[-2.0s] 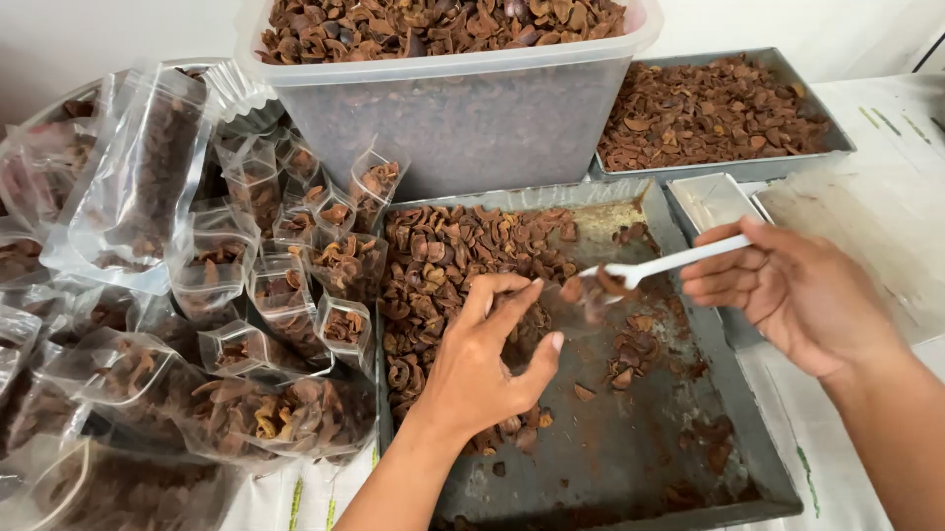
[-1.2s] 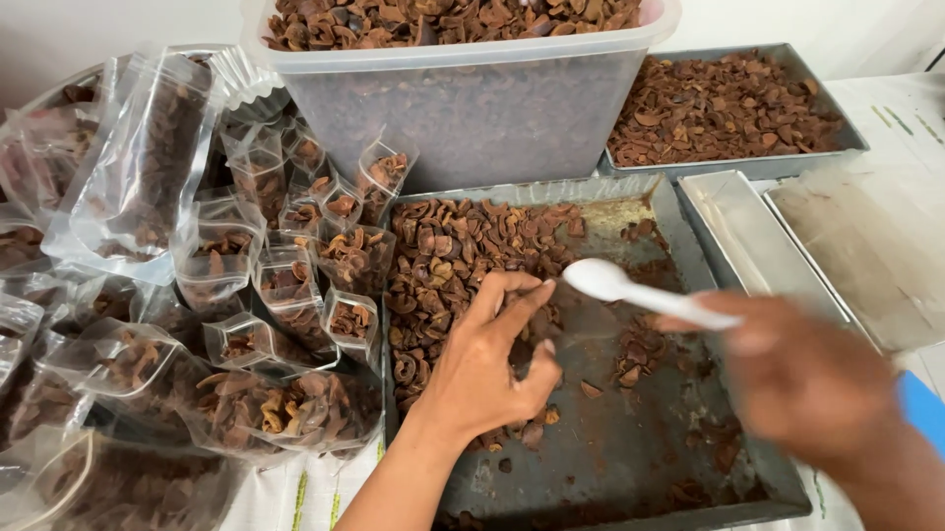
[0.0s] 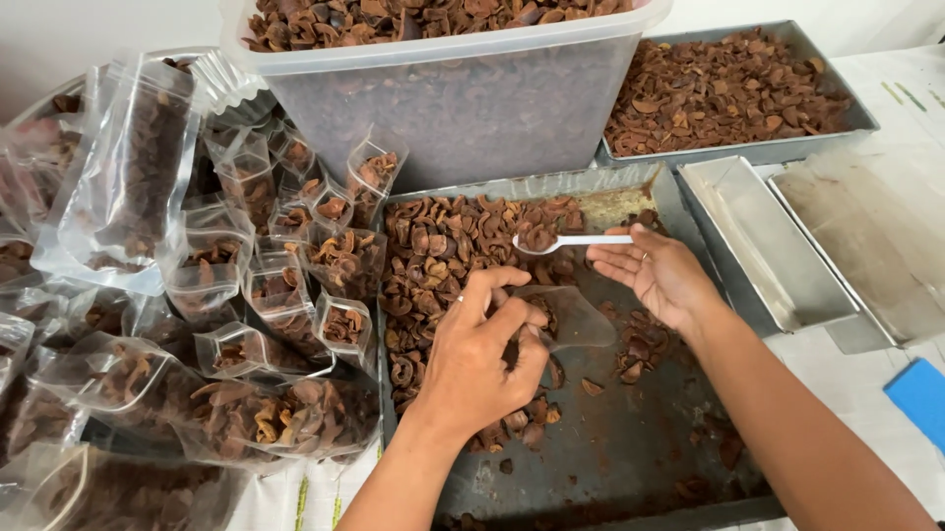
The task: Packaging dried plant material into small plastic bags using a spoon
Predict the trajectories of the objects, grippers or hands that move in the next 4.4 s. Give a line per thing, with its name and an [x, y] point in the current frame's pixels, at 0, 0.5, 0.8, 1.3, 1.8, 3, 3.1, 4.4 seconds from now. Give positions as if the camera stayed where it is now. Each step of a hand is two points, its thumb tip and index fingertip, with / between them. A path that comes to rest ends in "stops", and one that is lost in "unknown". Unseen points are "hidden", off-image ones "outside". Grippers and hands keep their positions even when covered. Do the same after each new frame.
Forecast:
white plastic spoon: [573, 240] [685, 244] [653, 275] [690, 246] [603, 214] [660, 248] [655, 262] [575, 254]
small clear plastic bag: [552, 319] [553, 320] [553, 319] [551, 319] [552, 319] [552, 321] [554, 321] [500, 307]
left hand: [522, 334]/[537, 327] [527, 329]/[533, 327] [532, 334]/[533, 333] [528, 333]/[526, 333] [523, 335]/[535, 330] [526, 330]/[530, 326] [527, 330]/[528, 331] [483, 319]/[496, 316]
right hand: [636, 228]/[607, 233] [777, 186]/[732, 215] [736, 215]/[696, 250] [798, 218]/[756, 216] [665, 211]/[640, 213] [743, 194]/[702, 223] [736, 202]/[695, 236] [629, 230]/[606, 245]

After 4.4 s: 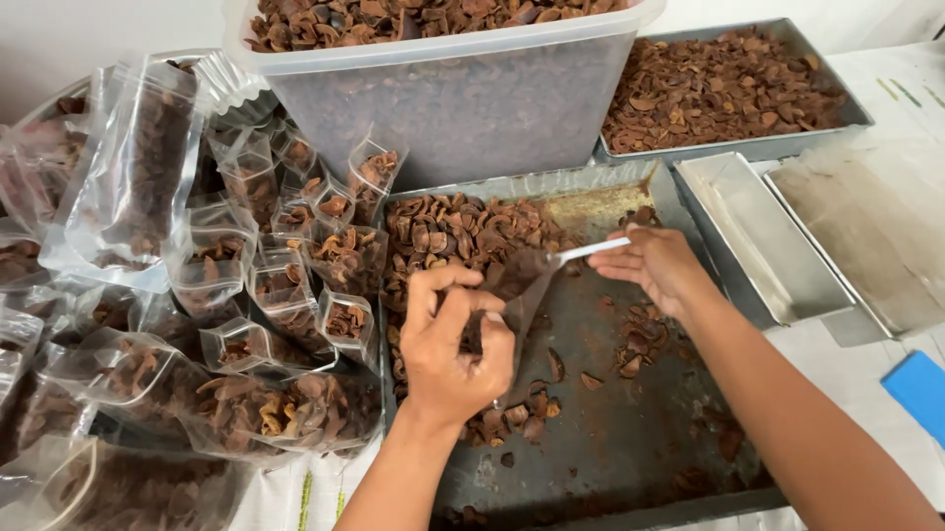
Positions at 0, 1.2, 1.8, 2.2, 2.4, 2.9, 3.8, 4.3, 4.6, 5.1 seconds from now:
white plastic spoon: [576, 252] [673, 256] [620, 286] [691, 239] [650, 254] [576, 224] [653, 240] [624, 279] [686, 258] [603, 201]
small clear plastic bag: [502, 302] [548, 321] [547, 311] [553, 315] [554, 315] [552, 315] [549, 316] [557, 320] [554, 315] [555, 311]
left hand: [485, 314]/[498, 311] [526, 324]/[525, 324] [532, 333]/[532, 329] [534, 339]/[528, 336] [536, 339]/[527, 334] [539, 336]/[527, 331] [535, 335]/[527, 333] [548, 348]/[543, 338] [537, 341]/[529, 337] [540, 332]/[526, 332]
right hand: [629, 227]/[607, 242] [758, 192]/[723, 227] [697, 284]/[668, 274] [770, 201]/[737, 223] [706, 221]/[681, 241] [625, 211]/[602, 223] [727, 197]/[698, 217] [703, 232]/[667, 263] [793, 240]/[756, 239] [653, 183]/[631, 197]

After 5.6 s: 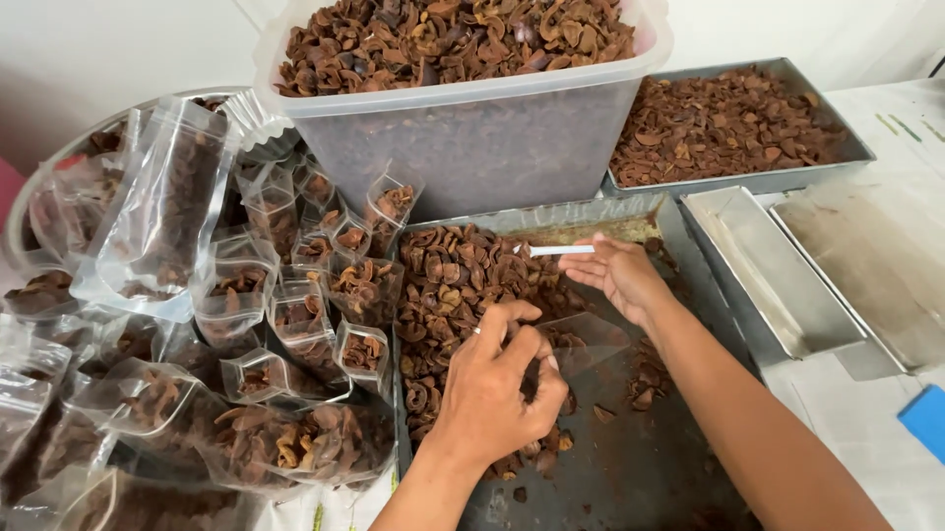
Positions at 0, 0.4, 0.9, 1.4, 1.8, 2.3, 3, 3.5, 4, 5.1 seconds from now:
white plastic spoon: [546, 251] [551, 264] [678, 277] [626, 334] [682, 284] [582, 281] [600, 273] [637, 312] [603, 351] [560, 284]
small clear plastic bag: [565, 344] [566, 346] [568, 343] [561, 350] [578, 394] [562, 378] [548, 356] [540, 356] [543, 354] [547, 351]
left hand: [549, 362]/[540, 360] [548, 363]/[540, 364] [555, 361]/[541, 361] [556, 375]/[546, 367] [561, 400]/[554, 392] [543, 360]/[554, 334] [549, 373]/[546, 315] [553, 371]/[547, 314] [551, 369]/[547, 313] [541, 371]/[545, 319]
right hand: [592, 238]/[573, 245] [605, 249]/[586, 258] [751, 236]/[721, 251] [706, 346]/[675, 323] [751, 239]/[725, 265] [628, 254]/[607, 270] [661, 245]/[644, 258] [723, 253]/[688, 281] [665, 403]/[642, 362] [607, 265]/[584, 274]

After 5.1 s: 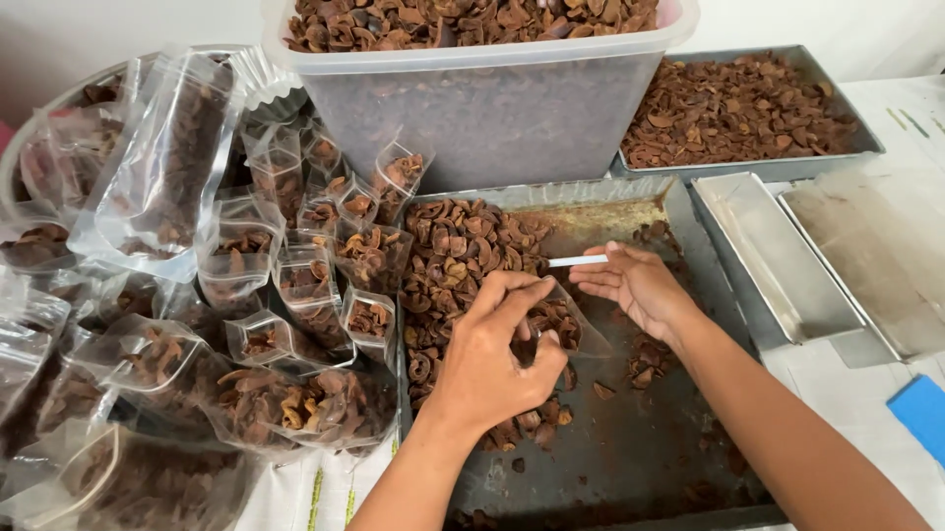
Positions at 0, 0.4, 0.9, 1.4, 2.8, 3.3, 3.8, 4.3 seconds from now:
white plastic spoon: [561, 263] [589, 245] [662, 278] [618, 313] [632, 247] [638, 299] [701, 283] [572, 300]
small clear plastic bag: [551, 322] [550, 321] [550, 321] [552, 321] [561, 327] [554, 330] [534, 314] [507, 288]
left hand: [544, 341]/[551, 291] [545, 342]/[549, 289] [554, 341]/[549, 281] [554, 343]/[548, 282] [538, 340]/[562, 287] [549, 346]/[559, 282] [512, 333]/[527, 273] [485, 313]/[473, 240]
right hand: [609, 245]/[585, 253] [662, 227]/[629, 235] [751, 229]/[712, 254] [690, 383]/[659, 330] [703, 218]/[675, 231] [713, 253]/[676, 281] [817, 245]/[759, 264] [613, 268]/[591, 288]

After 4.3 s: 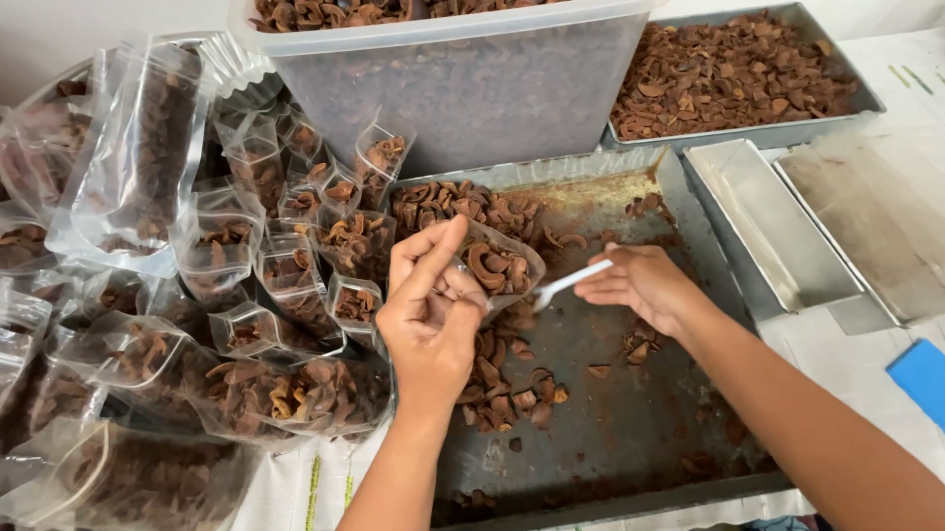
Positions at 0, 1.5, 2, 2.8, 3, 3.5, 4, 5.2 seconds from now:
white plastic spoon: [567, 280] [714, 229] [631, 281] [552, 284] [546, 274] [576, 254] [672, 237] [737, 250]
small clear plastic bag: [493, 271] [561, 305] [548, 304] [482, 261] [477, 255] [495, 264] [551, 297] [539, 298]
left hand: [472, 298]/[455, 223] [550, 324]/[551, 253] [546, 331]/[546, 258] [469, 287]/[441, 218] [467, 285]/[438, 217] [485, 294]/[461, 220] [539, 316]/[541, 247] [527, 309]/[519, 236]
right hand: [608, 246]/[586, 268] [802, 172]/[760, 201] [703, 301]/[679, 267] [598, 256]/[574, 272] [594, 250]/[571, 262] [638, 231]/[609, 241] [761, 188]/[728, 210] [878, 306]/[806, 274]

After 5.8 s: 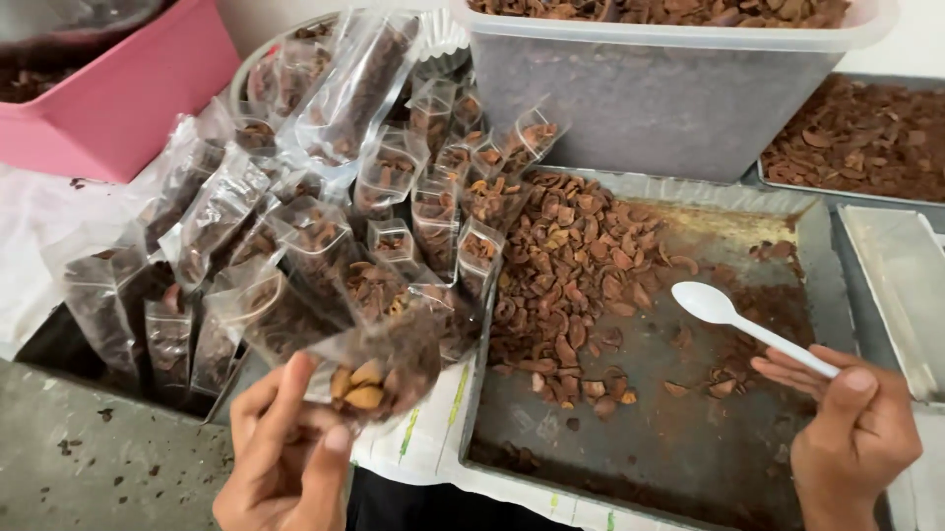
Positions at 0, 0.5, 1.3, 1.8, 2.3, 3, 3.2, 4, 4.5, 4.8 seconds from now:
white plastic spoon: [753, 329] [748, 330] [734, 334] [734, 337] [747, 331] [710, 367] [700, 349] [674, 321] [675, 320] [666, 298]
small clear plastic bag: [372, 372] [348, 425] [330, 362] [341, 352] [348, 358] stops
small clear plastic bag: hidden hidden hidden hidden hidden hidden hidden [926, 325] outside outside
left hand: [347, 417]/[295, 363] [334, 469]/[297, 407] [380, 399]/[328, 395] [376, 402]/[368, 382] [470, 461]/[481, 438] [684, 363]/[691, 368] [691, 349]/[704, 336] [683, 330]/[687, 310] [683, 327]/[689, 308] [670, 309]/[683, 295]
right hand: [849, 368]/[819, 354] [836, 365]/[811, 355] [810, 360]/[789, 354] [813, 367]/[787, 360] [817, 371]/[794, 346] [858, 400]/[815, 368] [916, 346]/outside [889, 356]/[886, 355] outside outside

